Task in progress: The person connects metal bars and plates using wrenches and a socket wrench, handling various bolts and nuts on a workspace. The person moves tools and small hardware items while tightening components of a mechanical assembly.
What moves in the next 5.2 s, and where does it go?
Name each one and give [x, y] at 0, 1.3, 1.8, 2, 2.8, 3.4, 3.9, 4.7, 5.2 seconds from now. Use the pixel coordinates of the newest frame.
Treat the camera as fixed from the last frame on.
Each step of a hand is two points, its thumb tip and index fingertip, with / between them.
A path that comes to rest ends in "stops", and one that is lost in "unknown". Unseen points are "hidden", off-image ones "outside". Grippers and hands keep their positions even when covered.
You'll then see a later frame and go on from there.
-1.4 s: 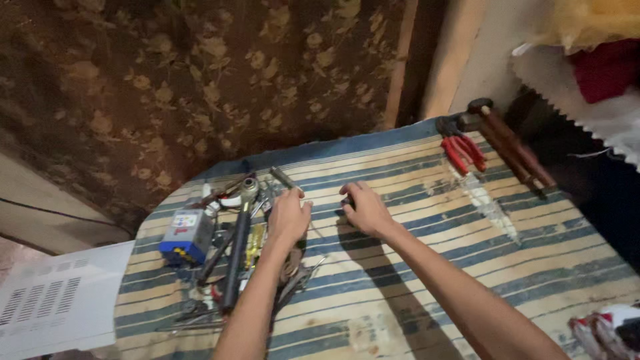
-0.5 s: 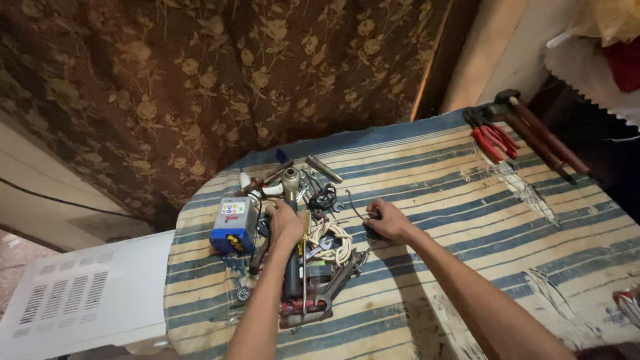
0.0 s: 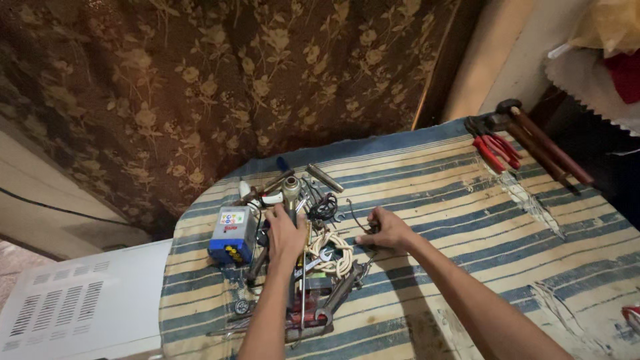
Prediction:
silver open-end wrench: [315, 263] hidden hidden hidden [328, 203] [414, 200] [459, 193] stops
large dark open-end wrench: [342, 291] [342, 291] [342, 291] [342, 291] [342, 291] hidden hidden [354, 238] [329, 260]
left hand: [303, 214]/[281, 204] [320, 263]/[312, 246] [310, 268]/[308, 249] [315, 269]/[308, 242] [332, 204]/[331, 196] [375, 235]/[370, 237] [351, 287]/[347, 262] [325, 234]/[319, 234] [311, 262]/[293, 247]
right hand: [357, 242]/[372, 222] [370, 232]/[372, 228] [370, 232]/[377, 228] [369, 234]/[377, 229] [365, 230]/[367, 228] [413, 200]/[412, 206] [404, 216]/[407, 212] [352, 231]/[346, 235] [325, 257]/[322, 244]

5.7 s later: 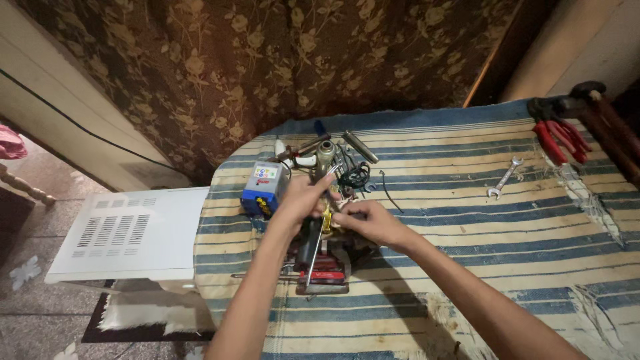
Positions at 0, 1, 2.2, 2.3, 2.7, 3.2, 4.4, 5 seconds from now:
ratchet wrench with black handle: [314, 222] [314, 222] [328, 210] [327, 206] [338, 213] [367, 209] [377, 197] [379, 208]
large dark open-end wrench: [352, 235] [446, 184] stops
left hand: [332, 178]/[332, 189] [287, 224]/[283, 218] [279, 223]/[269, 223] [284, 214]/[275, 217] [299, 212]/[289, 215] [306, 198]/[301, 204] [288, 156]/[279, 152] [296, 164]/[286, 161]
right hand: [336, 220]/[341, 229] [366, 216]/[370, 211] [323, 205]/[342, 200] [321, 203]/[347, 194] [335, 198]/[347, 203] [359, 193]/[369, 193] [375, 181]/[385, 163] [339, 161]/[340, 159]

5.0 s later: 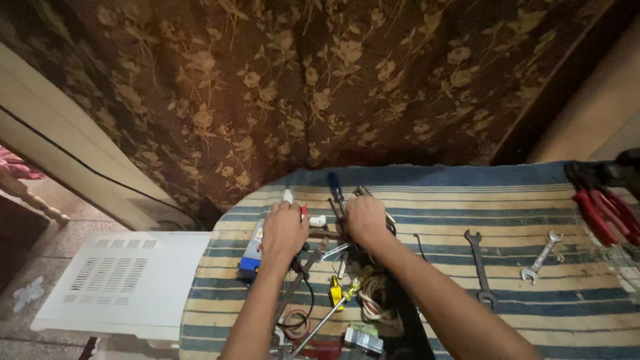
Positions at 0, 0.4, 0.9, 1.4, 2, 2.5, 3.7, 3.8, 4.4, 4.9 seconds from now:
long grey open-end wrench: hidden hidden hidden [352, 197] [343, 258] [326, 265] [480, 229] stops
blue-handled screwdriver: [335, 188] [352, 179] [335, 181] [323, 164] [313, 217] [337, 240] stops
left hand: [307, 218]/[296, 213] [307, 221]/[295, 216] [306, 216]/[295, 215] [307, 216]/[296, 215] [282, 191]/[289, 203] [285, 190]/[286, 204] [272, 190]/[282, 200] [274, 189]/[283, 201] [276, 190]/[284, 201] [287, 191]/[285, 202]
right hand: [354, 215]/[356, 212] [350, 215]/[350, 208] [344, 221]/[350, 209] [350, 187]/[358, 193] [324, 233]/[334, 228] [327, 282]/[334, 276] [344, 209]/[357, 201] [345, 211]/[355, 202] [340, 206]/[350, 206] [435, 224]/[440, 213]

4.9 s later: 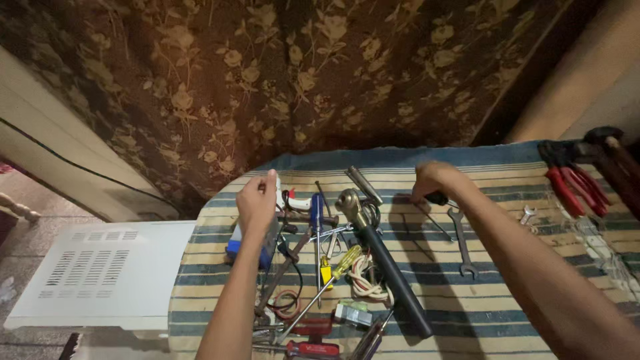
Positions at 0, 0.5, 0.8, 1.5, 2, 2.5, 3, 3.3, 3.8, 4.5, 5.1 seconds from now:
ratchet wrench with black handle: [385, 262] [385, 262] [385, 262] [385, 254] [378, 244] [380, 196] [370, 189] [379, 192] stops
small shiny wrench: [332, 232] [330, 229] [346, 217] [445, 236] stops
small dark open-end wrench: hidden hidden hidden hidden hidden hidden hidden hidden hidden [467, 225] [472, 241]
coil of white cord: [370, 280] [370, 280] [370, 280] [370, 280] [370, 280] [370, 280] [370, 280] [370, 280] [370, 280] [370, 280] [369, 266]
left hand: [272, 171]/[270, 183] [277, 174]/[272, 182] [279, 173]/[272, 184] [285, 175]/[277, 183] [283, 173]/[275, 184] [280, 175]/[275, 185] [283, 176]/[276, 187] [284, 177]/[276, 185] [286, 175]/[278, 185] [286, 175]/[278, 184] [293, 237]/[290, 237]
right hand: [419, 203]/[423, 193] [345, 220]/[345, 216] [361, 204]/[365, 205] [355, 247]/[380, 243] [364, 233]/[370, 235] [355, 181]/[375, 178] [363, 197]/[377, 192] [384, 218]/[394, 215] [370, 227]/[382, 231] [475, 209]/[480, 208] [361, 283]/[375, 233]

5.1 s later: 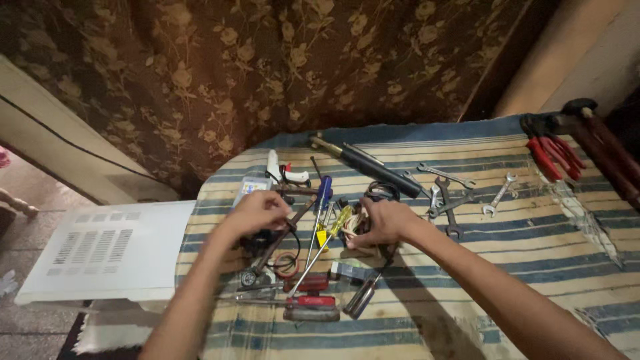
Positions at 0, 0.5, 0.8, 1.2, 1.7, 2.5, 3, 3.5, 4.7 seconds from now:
slim silver wrench: hidden hidden [278, 283] [268, 282] [240, 282] [268, 237] [268, 254] [323, 223] [380, 208]
yellow-handled screwdriver: [340, 221] [340, 221] [340, 221] [351, 212] [349, 221] [338, 233] [343, 244] stops
coil of white cord: [360, 230] [378, 234] stops
long rusty metal bar: [280, 236] [280, 236] [280, 236] [280, 236] [280, 236] [280, 236] [279, 240] [267, 253] [267, 253]
dark red-handled screwdriver: [307, 284] [307, 284] [313, 275] [319, 266] [319, 281] [317, 286] stops
left hand: [289, 211]/[285, 211] [256, 294]/[245, 275] [261, 297]/[252, 274] [252, 301]/[251, 275] [224, 282]/[227, 274] [267, 247]/[256, 242] [262, 256]/[250, 253] [332, 230]/[320, 227] [379, 210]/[370, 206]
right hand: [353, 249]/[366, 204] [326, 255]/[324, 221] [302, 293]/[309, 275] [331, 263]/[331, 252] [331, 277]/[330, 269] [349, 234]/[340, 218] [353, 236]/[351, 229] [355, 196]/[356, 187] [396, 215]/[393, 210]

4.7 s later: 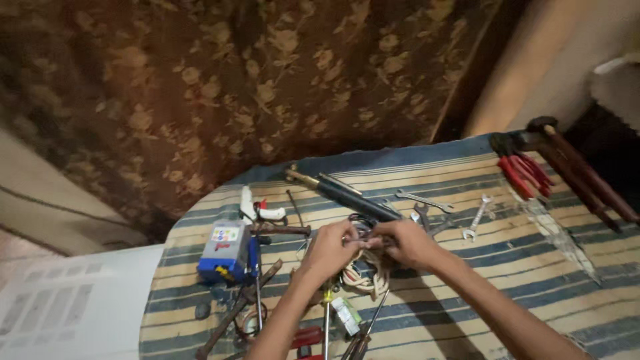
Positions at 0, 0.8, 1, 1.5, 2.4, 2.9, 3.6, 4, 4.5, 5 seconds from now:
ratchet wrench with black handle: [347, 197] [336, 201] [335, 202] [331, 211] [328, 208] [328, 208] [327, 209] [326, 209] [338, 205] [352, 204]
blue and grey box with label: [225, 251] [225, 251] [225, 251] [225, 251] [202, 247] [191, 242] [186, 252] stops
slim silver wrench: [362, 241] [440, 219] [436, 218] [427, 224] stops
left hand: [361, 244]/[351, 240] [387, 241]/[376, 212] [388, 246]/[370, 220] [387, 246]/[363, 232] [208, 227]/[190, 223] [203, 224]/[177, 216] [245, 216]/[241, 209] [245, 243]/[244, 232] [252, 233]/[239, 221] [254, 230]/[242, 224]
right hand: [379, 247]/[375, 241] [448, 223]/[451, 218] [431, 235]/[444, 221] [427, 227]/[435, 221] [326, 212]/[331, 198] [327, 213]/[333, 200] [326, 212]/[334, 201] [327, 213]/[336, 203] [336, 197]/[346, 199] [360, 194]/[366, 195]

